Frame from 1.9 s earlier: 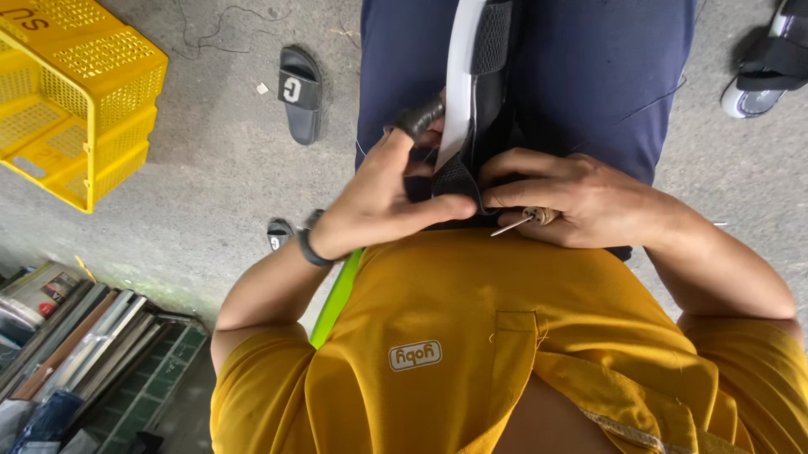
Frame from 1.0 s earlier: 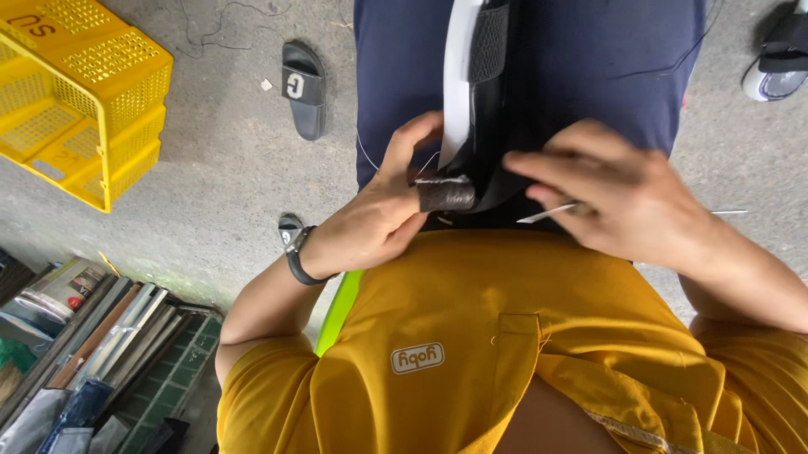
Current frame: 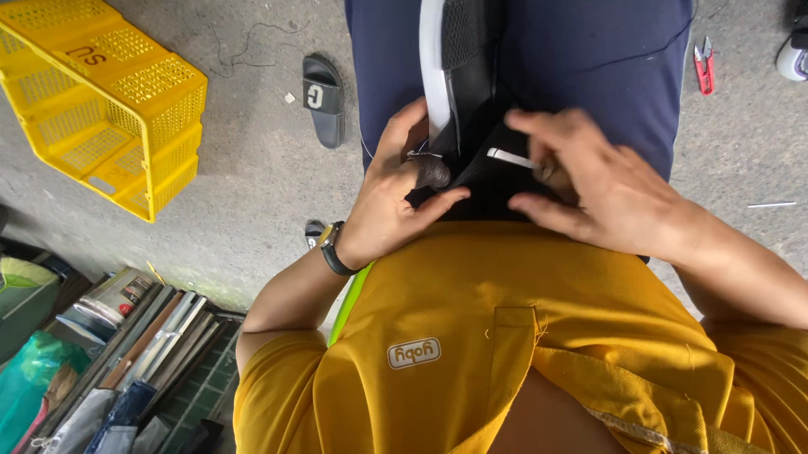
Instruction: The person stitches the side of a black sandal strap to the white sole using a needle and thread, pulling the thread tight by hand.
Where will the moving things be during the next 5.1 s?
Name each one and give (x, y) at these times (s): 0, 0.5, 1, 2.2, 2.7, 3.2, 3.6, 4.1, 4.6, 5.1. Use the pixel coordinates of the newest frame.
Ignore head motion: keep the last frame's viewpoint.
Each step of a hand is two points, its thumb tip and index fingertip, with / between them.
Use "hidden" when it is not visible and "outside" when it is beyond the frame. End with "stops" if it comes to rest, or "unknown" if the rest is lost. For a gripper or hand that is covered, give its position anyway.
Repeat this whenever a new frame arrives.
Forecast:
black strap sandal with white sole: (458, 95) (457, 91) (457, 90) (475, 83) (479, 74) (509, 95) (470, 96) (450, 87) (431, 50) (430, 58)
wooden-handled stitching awl: (537, 165) (531, 171) (514, 153) hidden hidden hidden hidden (507, 129) (468, 105) (478, 133)
white thread: (419, 154) (366, 147) (366, 147) (431, 148) (344, 125) (402, 139) (440, 149) (433, 116) (424, 70) (432, 106)
left hand: (466, 192)/(447, 174) (470, 190)/(407, 90) (468, 189)/(422, 97) (472, 186)/(450, 57) (466, 191)/(463, 92) (395, 204)/(439, 196) (431, 167)/(421, 117) (446, 110)/(445, 87) (467, 120)/(442, 106) (431, 123)/(418, 113)
right hand: (521, 207)/(516, 118) (548, 173)/(495, 164) (529, 166)/(494, 142) (579, 159)/(584, 157) (522, 151)/(552, 165) (590, 198)/(569, 157) (518, 165)/(488, 137) (564, 151)/(510, 116) (513, 135)/(473, 88) (492, 155)/(473, 98)

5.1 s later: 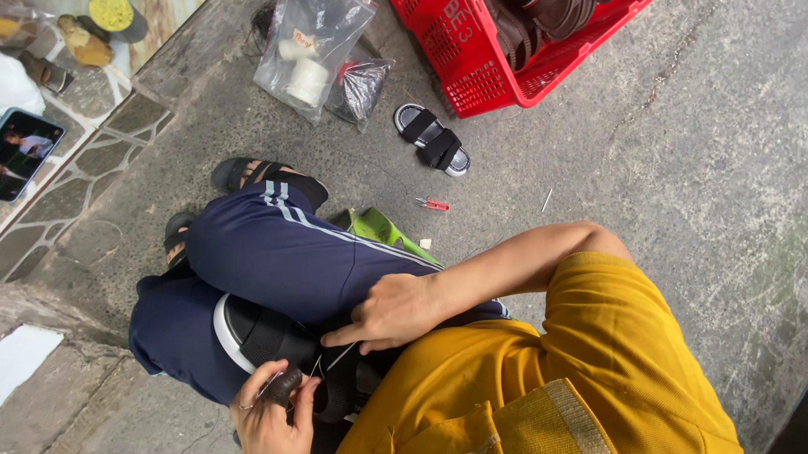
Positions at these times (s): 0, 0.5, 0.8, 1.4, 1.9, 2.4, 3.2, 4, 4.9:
black strap sandal with white sole: (280, 353) (276, 349) (278, 343) (278, 347) (271, 349) (231, 396) (267, 363) (267, 363) (284, 358)
wooden-handled stitching awl: (343, 353) (318, 356) (336, 344) (351, 340) (336, 335) (344, 347) (377, 296) (370, 254) (351, 345)
white thread: (313, 367) hidden hidden hidden hidden outside (291, 406) (249, 399) (305, 400)
left hand: (315, 378)/(304, 381) (311, 376)/(308, 375) (323, 366)/(321, 363) (318, 378)/(316, 368) (346, 376)/(333, 376) (299, 389)/(286, 389) (271, 424)/(299, 418) (242, 370)/(208, 438) (351, 398)/(266, 379)
right hand: (362, 354)/(323, 342) (325, 364)/(314, 364) (333, 373)/(338, 375) (345, 355)/(340, 356) (317, 350)/(305, 352) (335, 382)/(317, 369) (366, 321)/(348, 318) (367, 276)/(357, 270) (362, 327)/(330, 360)

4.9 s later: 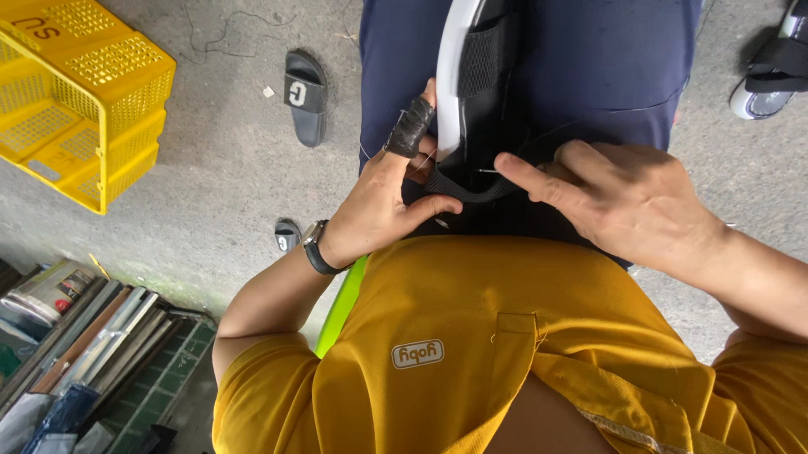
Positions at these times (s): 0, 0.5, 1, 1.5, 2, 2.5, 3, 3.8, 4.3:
black strap sandal with white sole: (473, 101) (469, 100) (471, 101) (487, 111) (493, 109) (488, 109) (497, 107) (461, 128) (491, 100)
white thread: (429, 156) (429, 156) (429, 156) (439, 168) (467, 162) (364, 134) (378, 127) (441, 185) (387, 138)
left hand: (466, 209)/(425, 92) (465, 210)/(426, 91) (465, 209)/(429, 90) (462, 203)/(450, 69) (469, 206)/(488, 93) (467, 209)/(485, 53) (472, 197)/(482, 95) (449, 187)/(436, 157) (550, 192)/(528, 165)
right hand: (554, 167)/(503, 164) (542, 174)/(501, 156) (539, 175)/(501, 152) (576, 181)/(531, 164) (587, 175)/(591, 144) (575, 182)/(550, 147) (570, 188)/(583, 171) (547, 197)/(525, 173) (587, 190)/(558, 153)

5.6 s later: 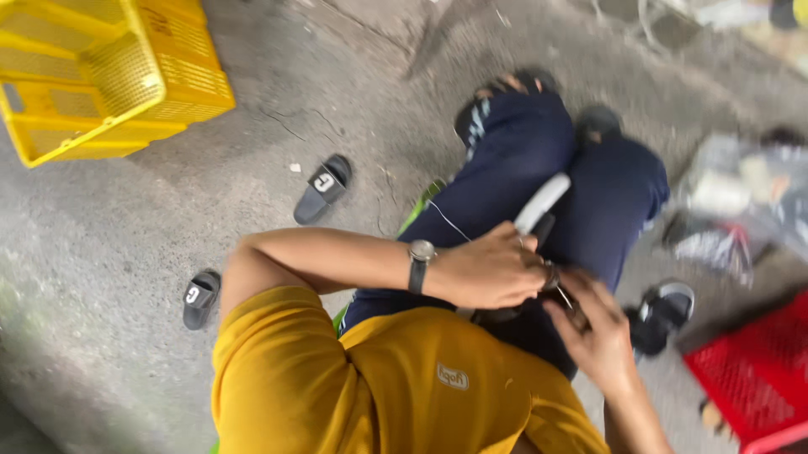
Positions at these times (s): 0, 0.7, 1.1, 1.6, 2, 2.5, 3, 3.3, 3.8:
black strap sandal with white sole: (528, 233) (528, 244) (529, 247) (529, 299) (511, 276) (525, 254) stops
wooden-handled stitching awl: (572, 310) (607, 323) (604, 312) (621, 311) (606, 308) (585, 305) (579, 333) (565, 334) (648, 335)
white thread: (449, 222) (450, 229) (449, 233) (437, 244) (455, 257) (475, 271) (510, 228) (504, 220) (459, 235)
left hand: (535, 297)/(530, 289) (538, 301)/(530, 290) (535, 312)/(525, 303) (558, 311)/(575, 290) (482, 301)/(466, 277) (469, 266)/(449, 293) (519, 161)/(529, 190) (510, 126)/(527, 164) (432, 155)/(431, 136)
right hand: (551, 310)/(561, 283) (567, 306)/(573, 299) (572, 289)/(579, 280) (594, 306)/(586, 305) (678, 330)/(680, 301) (566, 308)/(585, 273) (552, 314)/(545, 299) (549, 316)/(535, 301) (614, 319)/(654, 304)

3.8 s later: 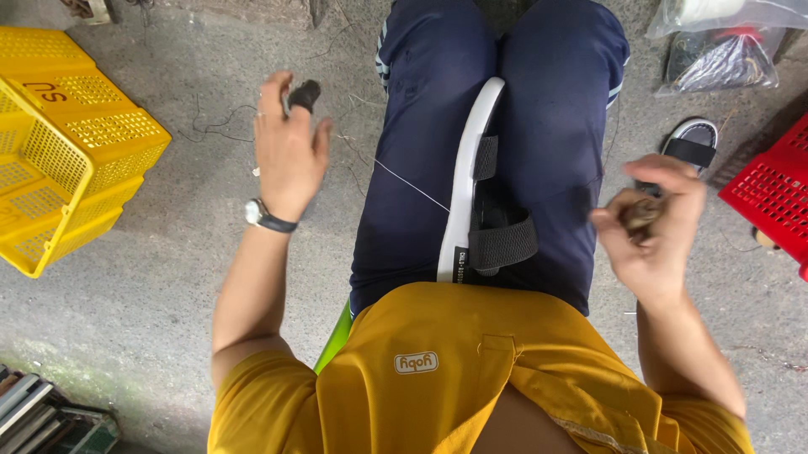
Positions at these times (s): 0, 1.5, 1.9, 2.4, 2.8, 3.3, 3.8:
wooden-handled stitching awl: (640, 214) (598, 206) (592, 205) (568, 229) (568, 238) (532, 243) (503, 224)
white thread: (410, 184) (425, 196) (432, 201) (420, 195) (396, 191) stops
left hand: (337, 115)/(322, 96) (391, 182)/(406, 156) (475, 250)/(411, 140) (458, 209)/(434, 150) (490, 258)/(461, 164) (467, 250)/(438, 168) (461, 247)/(433, 164)
right hand: (600, 209)/(637, 179) (570, 208)/(580, 181) (567, 210)/(575, 180) (538, 245)/(537, 213) (527, 247)/(528, 222) (521, 254)/(519, 220) (506, 228)/(478, 212)

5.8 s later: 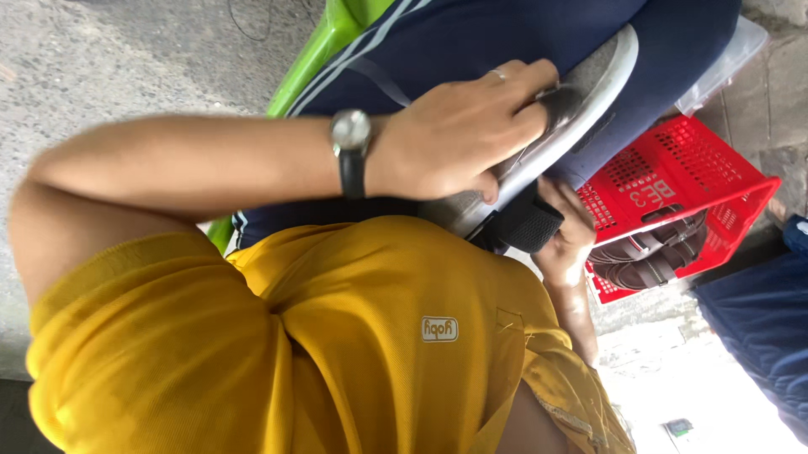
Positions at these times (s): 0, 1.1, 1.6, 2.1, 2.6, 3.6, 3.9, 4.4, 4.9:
black strap sandal with white sole: (562, 145) (530, 164) (545, 181) (657, 201) (612, 181) (640, 213) (647, 205) (676, 230) (595, 193)
wooden-handled stitching awl: hidden hidden hidden hidden (539, 194) (579, 239) (567, 222) (630, 240) hidden
white thread: (385, 86) (499, 188) (498, 188) (552, 183) (524, 132) (573, 167) (580, 161) (621, 193) (532, 200)
left hand: (485, 198)/(526, 122) (477, 179)/(462, 152) (466, 184)/(481, 144) (562, 260)/(602, 216) (549, 220)/(524, 194) (584, 196)/(578, 202) (575, 232)/(549, 216) (577, 267)/(571, 249) (508, 217)/(531, 143)
right hand: (533, 206)/(541, 179) (503, 211)/(527, 180) (528, 220)/(518, 195) (547, 248)/(541, 202) (554, 227)/(560, 191) (554, 227)/(582, 200) (556, 211)/(562, 208) (595, 217)/(632, 195) unknown

